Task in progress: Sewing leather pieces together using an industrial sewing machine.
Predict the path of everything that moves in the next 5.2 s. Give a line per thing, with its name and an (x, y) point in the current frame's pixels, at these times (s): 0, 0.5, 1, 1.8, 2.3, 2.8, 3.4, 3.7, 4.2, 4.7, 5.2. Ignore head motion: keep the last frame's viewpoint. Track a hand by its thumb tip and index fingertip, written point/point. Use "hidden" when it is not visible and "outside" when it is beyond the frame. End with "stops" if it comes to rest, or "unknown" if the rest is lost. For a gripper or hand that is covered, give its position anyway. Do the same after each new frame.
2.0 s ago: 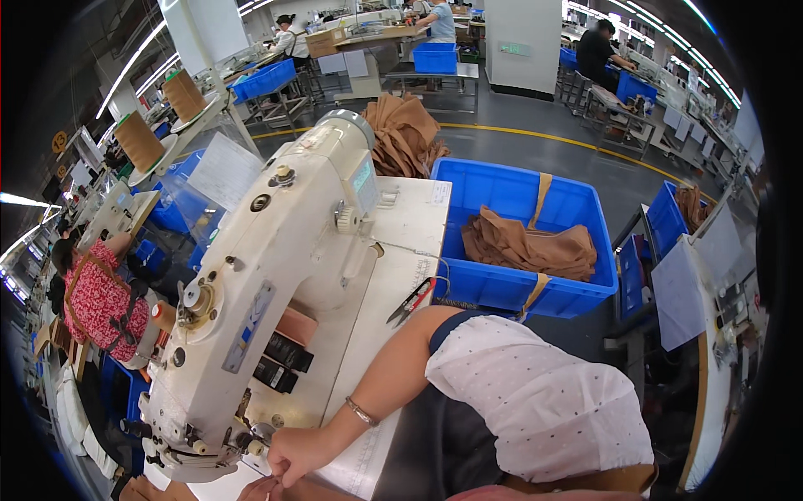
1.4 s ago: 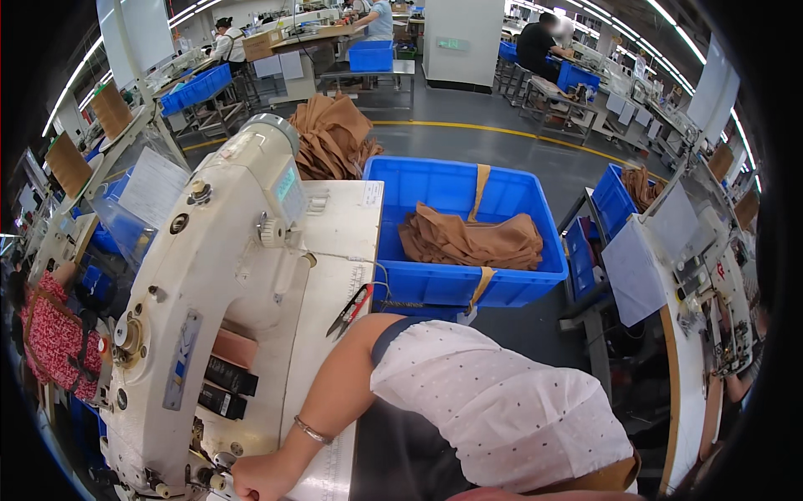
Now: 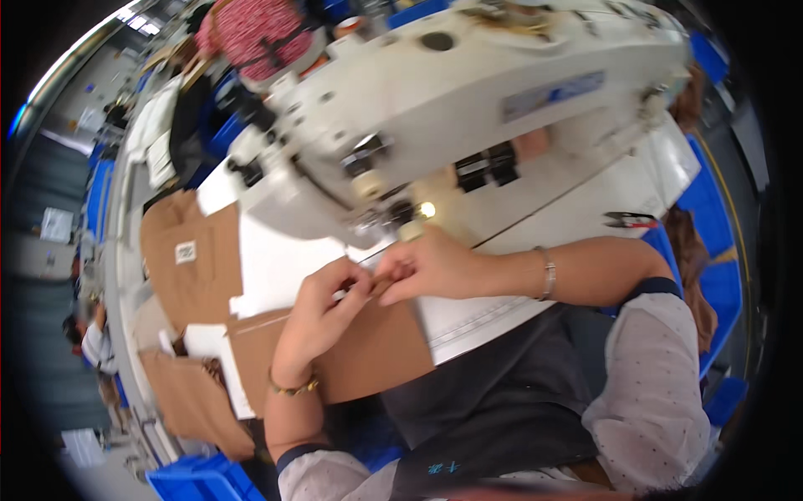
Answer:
brown fabric panel with white-striped edge: (358, 351) (342, 348) (341, 348) (268, 352) (329, 350) (328, 330) (333, 323) (330, 324) (328, 325) (345, 315) (362, 326)
left hand: (365, 285)/(361, 287) (379, 292)/(370, 287) (378, 296)/(367, 293) (250, 277)/(247, 275) (376, 253)/(375, 254) (384, 254)/(373, 256) (382, 231)/(375, 207) (379, 226)/(374, 204) (376, 226)/(371, 210) (361, 250)/(345, 238) (369, 265)/(359, 242)
right hand: (386, 304)/(381, 285) (388, 301)/(386, 289) (391, 294)/(387, 289) (298, 387)/(315, 379) (427, 268)/(426, 260) (424, 284)/(426, 280) (423, 269)/(424, 265) (423, 263)/(421, 260) (422, 261)/(418, 255) (436, 314)/(440, 304) (437, 315)/(446, 306)

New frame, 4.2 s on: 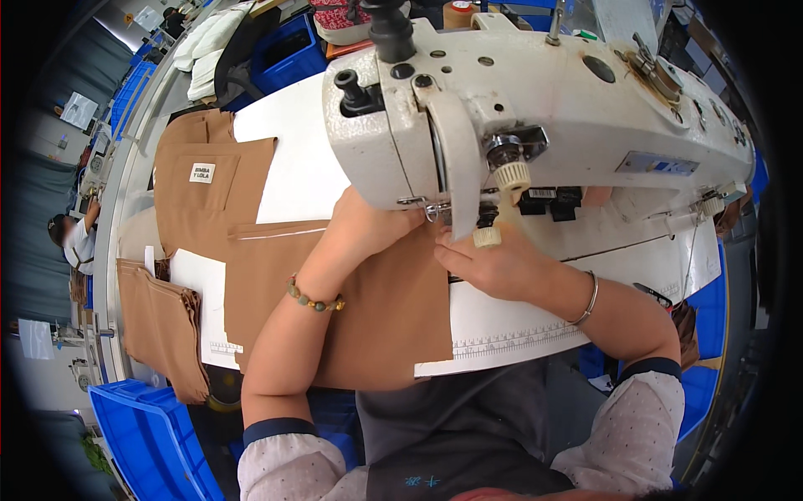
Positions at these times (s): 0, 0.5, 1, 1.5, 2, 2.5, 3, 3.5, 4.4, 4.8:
brown fabric panel with white-striped edge: (358, 307) (373, 299) (392, 318) (348, 292) (347, 271) (380, 290) (396, 309) (334, 290) stops
black printed care labels: hidden hidden hidden hidden hidden hidden (536, 191) (443, 279) (443, 269) (427, 261)
left hand: (420, 214)/(420, 196) (395, 233)/(381, 215) (400, 251)/(399, 224) (414, 284)/(432, 265) (411, 250)/(427, 232) (379, 236)/(380, 209) (417, 257)/(409, 250) (442, 274)/(446, 279) (432, 283)/(441, 283) (405, 266)/(412, 233)
right hand: (456, 266)/(455, 259) (450, 323)/(458, 315) (450, 324)/(463, 319) (452, 325)/(457, 315) (449, 292)/(448, 282) (443, 292)/(440, 280) (544, 208)/(544, 200) (466, 325)/(464, 318) (452, 325)/(457, 319) (444, 275)/(444, 259)

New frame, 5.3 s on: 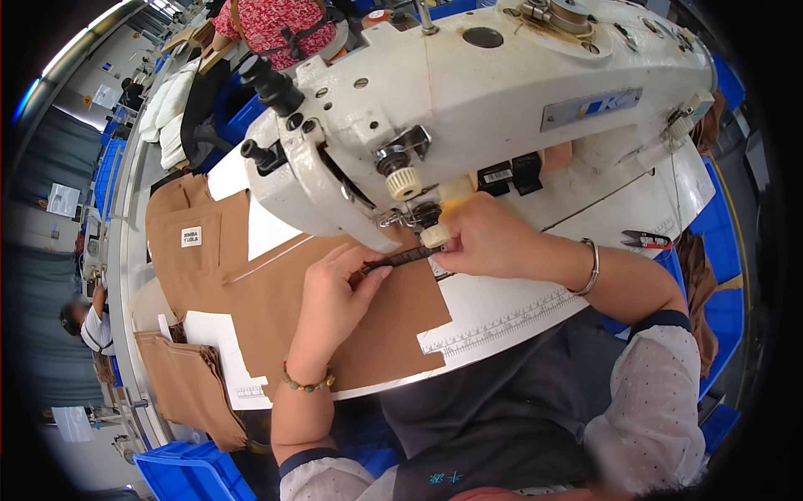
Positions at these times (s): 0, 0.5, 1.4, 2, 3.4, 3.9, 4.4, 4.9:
brown fabric panel with white-striped edge: (358, 319) (358, 319) (332, 296) (331, 312) (342, 326) stops
black printed care labels: (401, 258) (403, 259) (402, 369) (460, 391) (397, 264) stops
left hand: (386, 272)/(379, 259) (392, 271)/(382, 263) (405, 373)/(396, 368) (486, 401)/(484, 396) (396, 252)/(388, 248) stops
right hand: (441, 258)/(435, 245) (440, 256)/(438, 247) (443, 318)/(435, 309) (420, 303)/(425, 299) (456, 329)/(439, 316) (447, 302)/(451, 297) (441, 255)/(439, 253) (440, 265)/(444, 263)

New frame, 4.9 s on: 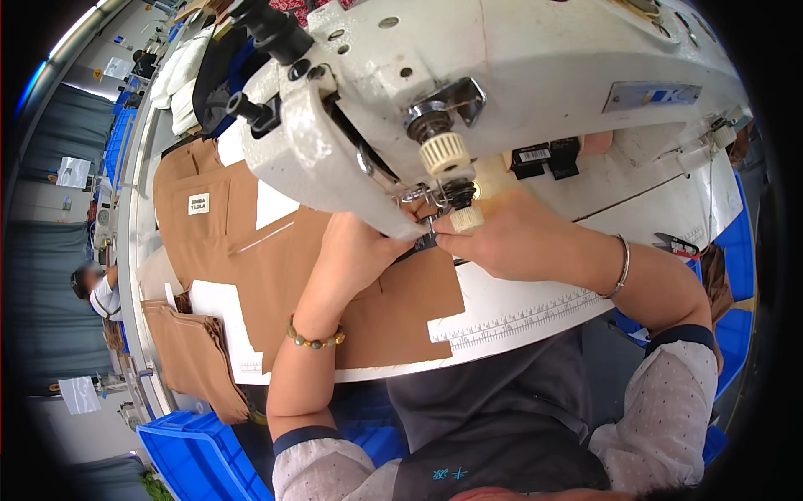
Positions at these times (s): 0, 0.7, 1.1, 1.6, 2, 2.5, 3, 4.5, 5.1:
brown fabric panel with white-striped edge: (356, 308) (342, 293) (337, 286) (316, 275) (321, 271) (326, 273) (324, 272) (317, 260) (305, 251)
black printed care labels: (417, 243) (401, 239) (400, 240) hidden hidden hidden hidden hidden hidden
left hand: (409, 225)/(406, 221) (318, 200)/(305, 189) (326, 200)/(316, 187) (393, 280)/(405, 251) (407, 275)/(415, 258) (424, 271)/(433, 252) (425, 271)/(433, 255) (415, 275)/(426, 260) (400, 262)/(429, 248)
right hand: (463, 247)/(467, 245) (466, 249)/(472, 250) (456, 250)/(449, 241) (472, 251)/(466, 248) (471, 253)/(465, 248) (469, 252)/(456, 245) (464, 251)/(456, 246) (471, 258)/(474, 257) (470, 253)/(447, 250)

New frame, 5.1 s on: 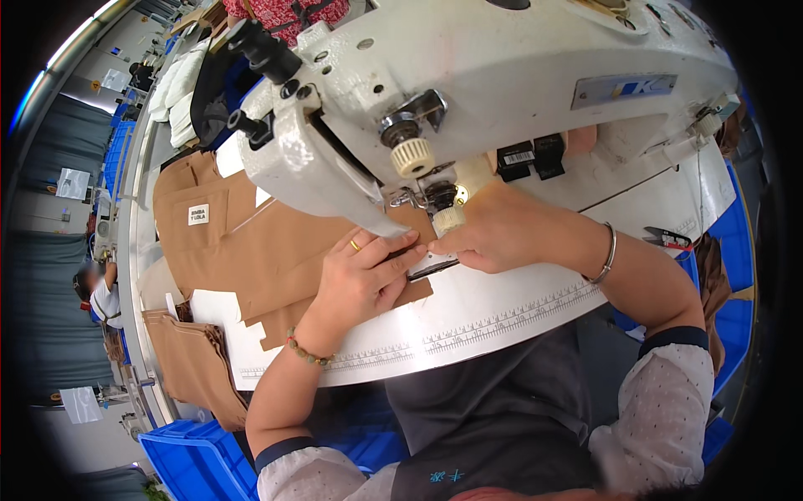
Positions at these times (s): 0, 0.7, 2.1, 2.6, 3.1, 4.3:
brown fabric panel with white-striped edge: (301, 257) (278, 240) (349, 316) (364, 323) stops
left hand: (393, 266)/(421, 252) (383, 223)/(397, 208) (394, 287)/(391, 255) (403, 244)/(393, 231) (411, 238)/(393, 236) (406, 230)/(393, 230)
right hand: (461, 255)/(439, 253) (453, 226)/(450, 222) (437, 288)/(432, 274) (439, 285)/(438, 276) (450, 288)/(434, 275) (447, 286)/(441, 272)

